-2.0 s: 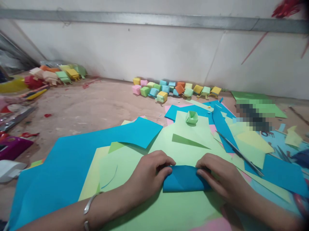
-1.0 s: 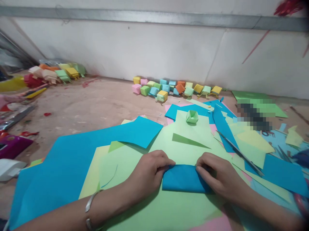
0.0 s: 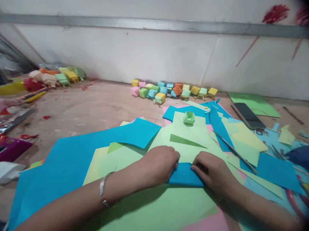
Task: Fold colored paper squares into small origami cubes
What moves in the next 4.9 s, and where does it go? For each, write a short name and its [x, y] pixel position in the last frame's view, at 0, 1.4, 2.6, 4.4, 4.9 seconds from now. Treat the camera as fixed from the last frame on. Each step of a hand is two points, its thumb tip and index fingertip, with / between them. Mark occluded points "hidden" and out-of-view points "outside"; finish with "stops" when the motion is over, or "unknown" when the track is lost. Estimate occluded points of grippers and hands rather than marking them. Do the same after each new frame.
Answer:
blue origami paper square: [185, 175] [190, 179] [187, 181] [194, 184] [201, 174]
left hand: [173, 164]/[173, 168] [186, 182]/[183, 173] [181, 191]/[182, 171] [190, 211]/[180, 190] [180, 165]/[181, 173]

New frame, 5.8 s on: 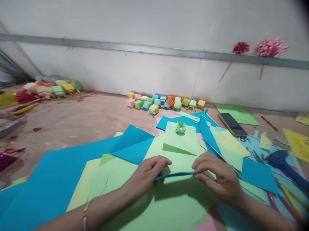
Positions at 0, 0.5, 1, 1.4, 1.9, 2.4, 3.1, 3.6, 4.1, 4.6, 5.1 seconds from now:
blue origami paper square: [177, 175] [180, 168] [176, 164] [174, 160] [173, 159] [175, 162] [178, 175] [177, 175] [176, 175] [175, 173] [174, 171]
left hand: [169, 159]/[171, 168] [170, 166]/[160, 176] [166, 163]/[154, 169] [166, 159]/[159, 161] [166, 160]/[161, 160] [165, 161]/[163, 154] [166, 168]/[162, 169] [171, 186]/[175, 175] [169, 184]/[172, 175] [167, 186]/[170, 175] [166, 191]/[163, 193]
right hand: [196, 171]/[197, 176] [191, 161]/[192, 165] [194, 161]/[190, 157] [195, 165]/[190, 151] [195, 164]/[188, 156] [197, 166]/[190, 167] [193, 192]/[184, 194] [183, 194]/[180, 194] [181, 196]/[177, 196] [181, 187]/[188, 192] [184, 179]/[186, 184]

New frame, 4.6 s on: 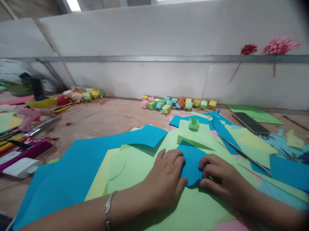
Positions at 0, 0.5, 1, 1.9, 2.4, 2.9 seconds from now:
left hand: [185, 177]/[187, 167] [183, 184]/[180, 185] [185, 180]/[181, 190] [185, 178]/[181, 186] [188, 177]/[190, 183] [188, 178]/[194, 179]
right hand: [200, 177]/[208, 184] [203, 168]/[205, 175] [202, 173]/[207, 182] [202, 171]/[207, 182] [203, 170]/[206, 180] [217, 196]/[215, 208]

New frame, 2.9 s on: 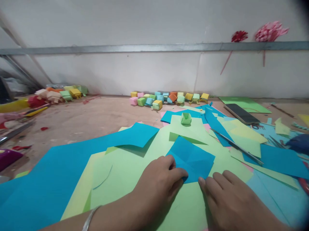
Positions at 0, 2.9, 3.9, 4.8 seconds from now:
left hand: [181, 176]/[187, 176] [180, 181]/[175, 187] [181, 189]/[186, 180] [183, 198]/[187, 183]
right hand: [211, 193]/[209, 205] [190, 164]/[200, 172] [191, 164]/[199, 171] [204, 171]/[207, 168]

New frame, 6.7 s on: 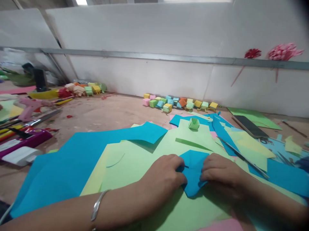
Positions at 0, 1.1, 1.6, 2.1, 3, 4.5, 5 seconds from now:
blue origami paper square: [193, 172] [191, 172] [191, 172] [190, 171] [192, 171] [194, 167] [187, 164]
right hand: [206, 183]/[200, 185] [193, 173]/[205, 180] [193, 175]/[204, 177] [194, 181]/[206, 178] [193, 191]/[203, 177] [217, 165]/[196, 152] [207, 168]/[197, 170]

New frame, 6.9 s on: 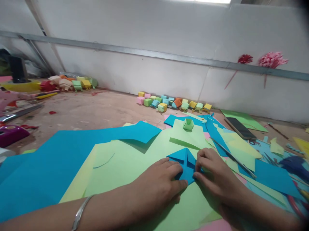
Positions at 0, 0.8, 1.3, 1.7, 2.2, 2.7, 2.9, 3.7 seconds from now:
left hand: [180, 196]/[186, 185] [184, 205]/[191, 182] [183, 206]/[190, 183] [184, 205]/[190, 182] [183, 207]/[188, 182] [180, 200]/[190, 180] [180, 204]/[189, 183] [181, 198]/[178, 185]
right hand: [196, 170]/[198, 174] [197, 186]/[190, 178] [206, 193]/[196, 179] [211, 191]/[204, 188] [196, 196]/[187, 184] [193, 197]/[190, 201] [184, 204]/[182, 205] [205, 180]/[191, 168]

